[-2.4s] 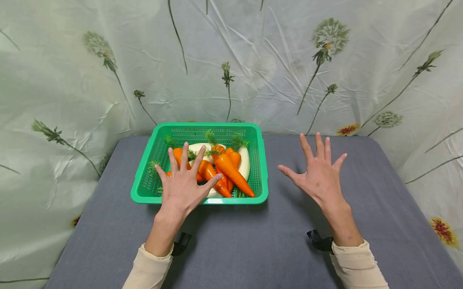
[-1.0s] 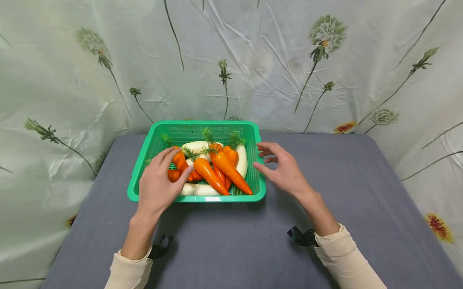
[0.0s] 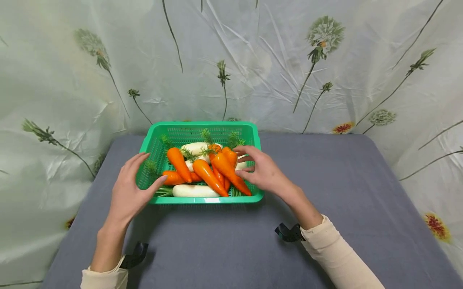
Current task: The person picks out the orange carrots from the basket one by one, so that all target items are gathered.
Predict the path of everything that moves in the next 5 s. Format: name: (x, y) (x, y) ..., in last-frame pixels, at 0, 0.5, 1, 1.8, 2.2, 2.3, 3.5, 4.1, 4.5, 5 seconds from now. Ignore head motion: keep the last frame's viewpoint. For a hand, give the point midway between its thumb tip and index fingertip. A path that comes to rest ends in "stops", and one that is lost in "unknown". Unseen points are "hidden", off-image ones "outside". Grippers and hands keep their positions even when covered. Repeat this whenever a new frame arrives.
orange carrot: (229, 171) (229, 171) (224, 174) (224, 166) (231, 162) (233, 161) (262, 145) (273, 149) (276, 154) (276, 160)
left hand: (154, 166) (150, 172) (146, 176) stops
right hand: (232, 162) (228, 166) (222, 175) (222, 165) (228, 157) (231, 155) (262, 140) (275, 144) (278, 149) (278, 155)

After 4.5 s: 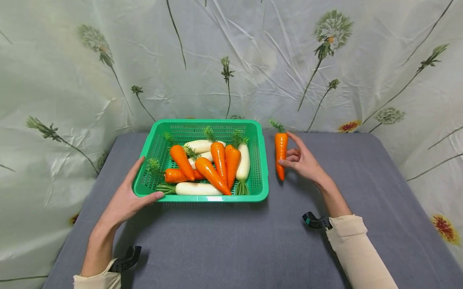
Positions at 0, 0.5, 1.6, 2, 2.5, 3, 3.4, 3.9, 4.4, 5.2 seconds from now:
right hand: (282, 147) (282, 153) (277, 146) (269, 143) (262, 143) (247, 145) (239, 149) (228, 156) (220, 160) (207, 170)

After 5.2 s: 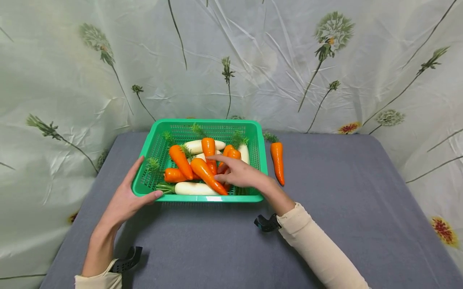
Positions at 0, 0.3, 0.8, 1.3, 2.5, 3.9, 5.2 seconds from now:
orange carrot: (207, 175) (207, 175) (209, 174) (214, 166) (244, 145) (278, 147) (289, 158)
right hand: (206, 170) (204, 172) (206, 174) (211, 166) (241, 146) (278, 146) (292, 157)

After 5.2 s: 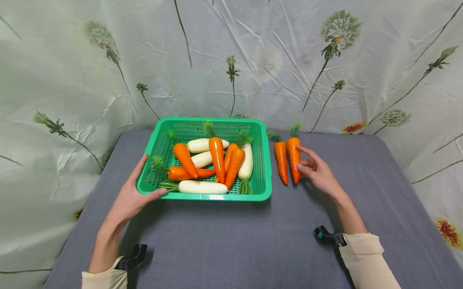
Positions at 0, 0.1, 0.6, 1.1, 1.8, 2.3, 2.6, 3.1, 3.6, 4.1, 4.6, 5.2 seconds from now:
right hand: (296, 157) (297, 158) (297, 162) (295, 165) (297, 161) (288, 153) (281, 148) (268, 147) (252, 147) (236, 151) (223, 154) (215, 157)

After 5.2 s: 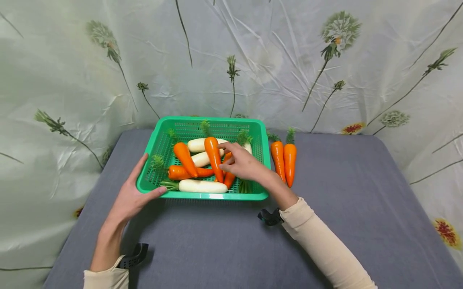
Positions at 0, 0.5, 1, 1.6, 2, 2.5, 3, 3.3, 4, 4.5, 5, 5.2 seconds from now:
orange carrot: (214, 157) (211, 156) (213, 155) (216, 149) (221, 142) (236, 134) (251, 130) (262, 128) (281, 132) (291, 140) (301, 150) (304, 155)
right hand: (215, 157) (207, 165) (206, 170) (211, 163) (216, 157) (230, 149) (245, 145) (255, 144) (273, 148) (284, 154) (295, 161) (298, 165)

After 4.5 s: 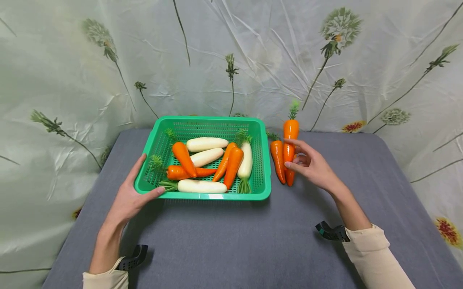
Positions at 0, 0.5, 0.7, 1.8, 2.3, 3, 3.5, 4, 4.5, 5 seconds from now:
orange carrot: (290, 140) (301, 150) (304, 154) (302, 162) stops
right hand: (284, 153) (295, 160) (298, 164) (299, 169) (300, 168) (298, 159) (282, 149) (262, 147) (250, 145) (236, 150)

